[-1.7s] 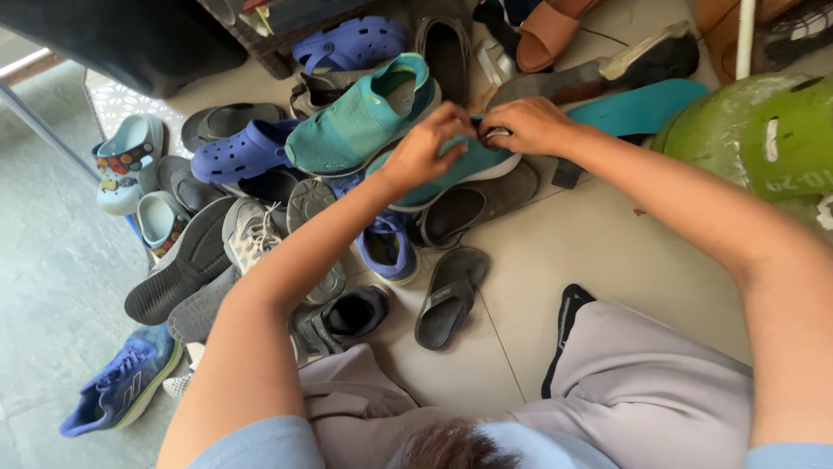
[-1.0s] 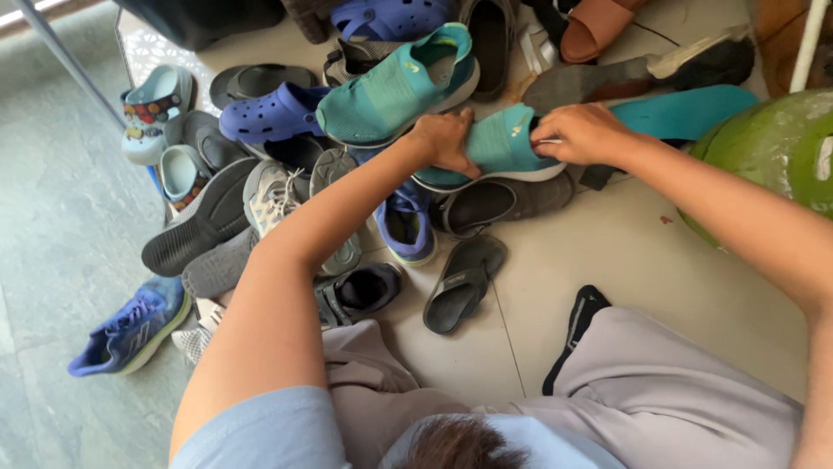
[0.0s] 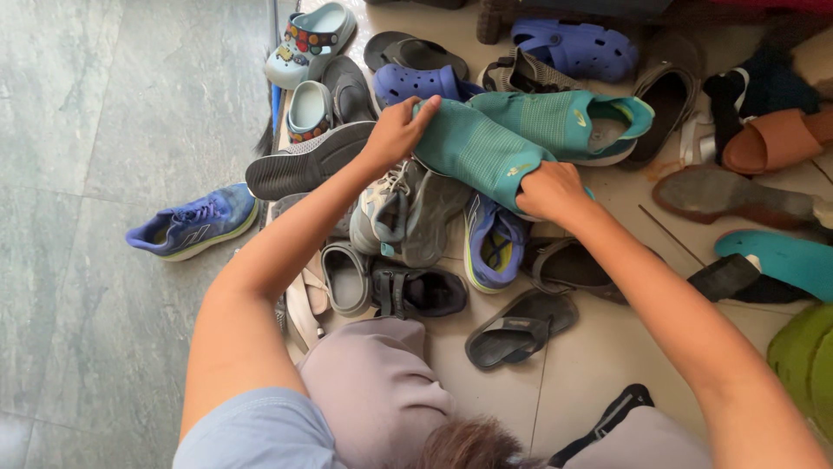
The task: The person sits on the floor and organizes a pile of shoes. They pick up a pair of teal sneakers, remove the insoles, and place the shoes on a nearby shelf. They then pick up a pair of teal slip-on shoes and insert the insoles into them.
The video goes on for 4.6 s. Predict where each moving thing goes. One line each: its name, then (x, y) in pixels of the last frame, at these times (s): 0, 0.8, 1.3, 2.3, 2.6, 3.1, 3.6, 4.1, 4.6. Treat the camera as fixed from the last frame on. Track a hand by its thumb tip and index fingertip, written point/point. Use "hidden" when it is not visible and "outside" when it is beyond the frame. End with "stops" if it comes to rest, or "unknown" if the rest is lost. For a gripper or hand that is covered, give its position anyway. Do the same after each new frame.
teal slip-on shoe: (484, 154) (485, 149) (484, 145) (502, 144) (502, 144) (497, 139) (494, 137) (485, 138) (501, 155)
left hand: (438, 100)/(427, 117) (438, 93)/(437, 99) (441, 88)/(437, 95) (460, 97)/(441, 88) (460, 91)/(439, 82) (527, 187)/(509, 166) (525, 167)/(511, 161) (531, 181)/(529, 168) (451, 101)/(444, 100)
right hand: (523, 190)/(528, 186) (511, 178)/(512, 175) (515, 167)/(508, 161) (547, 177)/(544, 174) (572, 185)/(558, 166) (557, 218)/(552, 208) (541, 193)/(542, 193) (489, 174)/(486, 151) (462, 153)/(446, 136)

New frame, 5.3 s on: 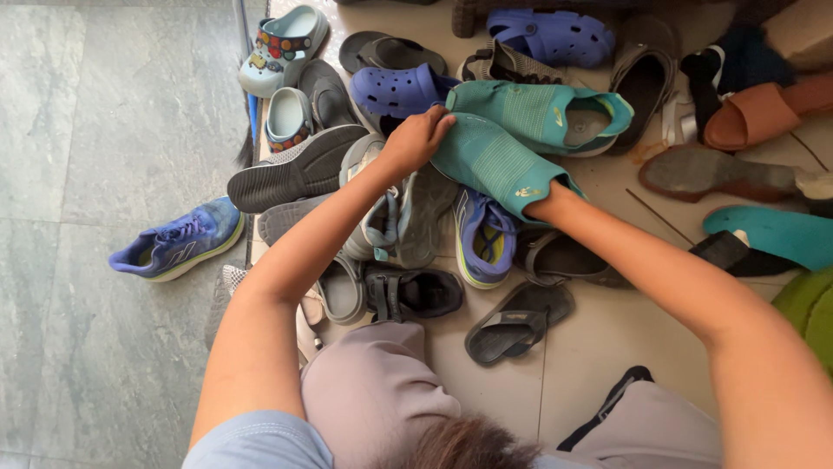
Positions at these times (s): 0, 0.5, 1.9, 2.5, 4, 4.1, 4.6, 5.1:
teal slip-on shoe: (497, 163) (495, 157) (501, 171) (501, 164) (445, 118) (439, 112) (437, 109) (422, 111)
teal insole with red underside: hidden hidden hidden hidden (504, 151) (497, 146) (487, 132) (486, 151)
left hand: (453, 119)/(446, 117) (447, 109)/(444, 111) (449, 112)/(460, 115) (473, 124)/(452, 106) (397, 72)/(380, 73) (391, 66)/(376, 70) (387, 65)/(373, 64) (466, 156)/(452, 103)
right hand: (491, 177)/(479, 163) (463, 155)/(448, 139) (523, 195)/(512, 184) (475, 169)/(457, 152) (512, 171)/(511, 156) (509, 176)/(507, 164) (525, 133)/(509, 126) (494, 174)/(501, 146)

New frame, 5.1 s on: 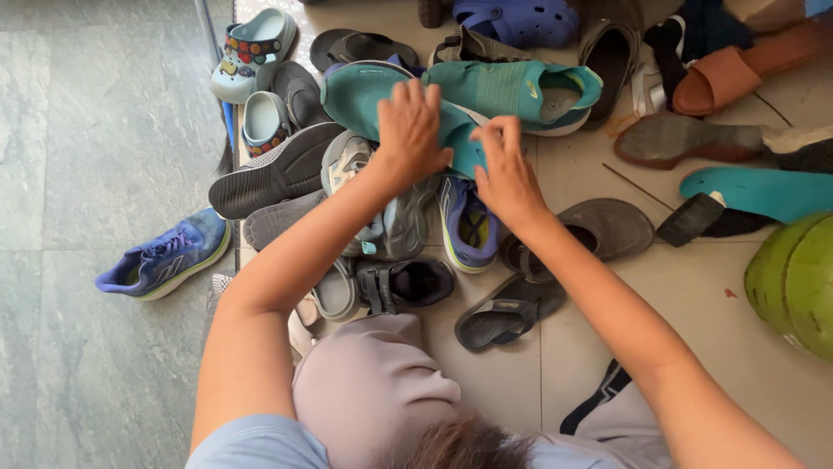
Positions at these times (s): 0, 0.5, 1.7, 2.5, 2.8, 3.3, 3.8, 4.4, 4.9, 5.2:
teal slip-on shoe: (397, 112) (429, 162) (420, 157) (424, 149) (427, 146) (427, 149) (431, 160) (432, 162) (433, 141) (451, 148)
teal insole with red underside: (463, 146) (474, 130) (483, 145) (491, 132) (494, 132) (497, 132) (491, 143) (512, 159) (490, 154) (506, 168)
left hand: (445, 153)/(426, 102) (440, 123)/(426, 144) (459, 141)/(465, 123) (464, 172)/(487, 144) (469, 168)/(491, 141) (479, 158)/(480, 152) (480, 141)/(479, 134) (492, 156)/(449, 147) (460, 136)/(444, 127) (460, 154)/(454, 134)
right hand: (473, 169)/(477, 140) (504, 115)/(498, 107) (499, 138)/(508, 117) (520, 123)/(532, 125) (517, 125)/(528, 133) (518, 122)/(531, 133) (516, 120)/(527, 137) (506, 145)/(511, 116) (500, 207)/(507, 132) (560, 188)/(547, 174)

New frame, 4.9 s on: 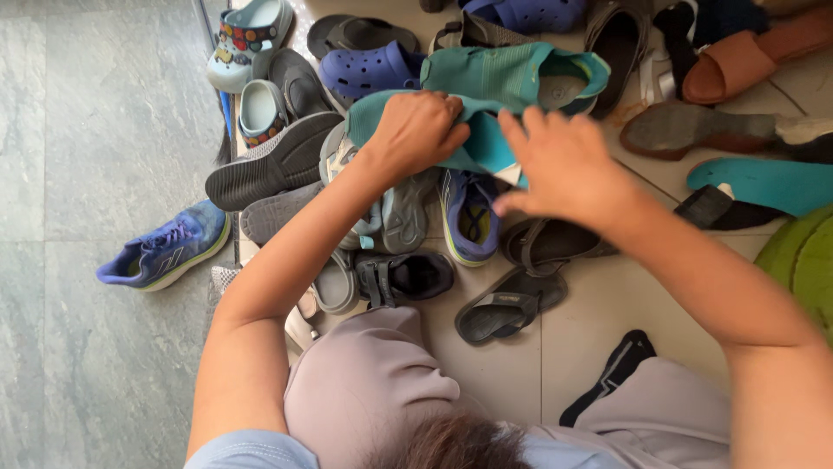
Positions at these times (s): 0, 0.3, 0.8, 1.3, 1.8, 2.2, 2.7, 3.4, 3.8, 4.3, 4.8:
teal slip-on shoe: (436, 133) (454, 140) (443, 137) (444, 133) (434, 131) (436, 132) (443, 134) (449, 104) (453, 100) (449, 96) (445, 97)
teal insole with red underside: (495, 146) (512, 160) (551, 159) (564, 173) (526, 158) (525, 153) (532, 188) (507, 190) (507, 191) (510, 184) (500, 166)
left hand: (464, 128)/(448, 118) (464, 146)/(457, 125) (471, 145)/(461, 130) (474, 145)/(469, 129) (477, 141)/(475, 131) (375, 88)/(353, 83) (383, 98)/(382, 84) (478, 145)/(468, 122) (480, 142)/(476, 129) (480, 130)/(484, 117) (472, 122)/(471, 119)
right hand: (505, 200)/(512, 123) (567, 180)/(554, 166) (513, 179)/(523, 122) (522, 185)/(532, 134) (480, 159)/(486, 157) (486, 147)/(487, 144) (497, 177)/(511, 153) (478, 170)/(489, 155) (485, 166)/(502, 154) (490, 139)/(492, 139) (480, 141)/(487, 135)

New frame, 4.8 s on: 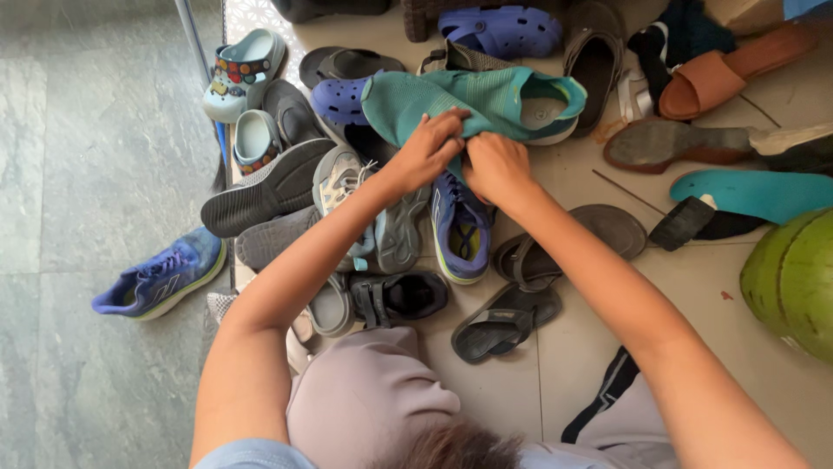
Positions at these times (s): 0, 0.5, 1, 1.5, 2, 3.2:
teal insole with red underside: (488, 185) (478, 169) hidden hidden hidden hidden
left hand: (459, 143)/(459, 141) (461, 148)/(458, 143) (465, 150)/(462, 145) (466, 153)/(464, 147) (464, 152)/(463, 146) (484, 170)/(480, 154)
right hand: (469, 160)/(475, 155) (484, 176)/(488, 170) (489, 164)/(488, 159) (487, 182)/(498, 176) (492, 171)/(488, 165) (490, 183)/(489, 180)

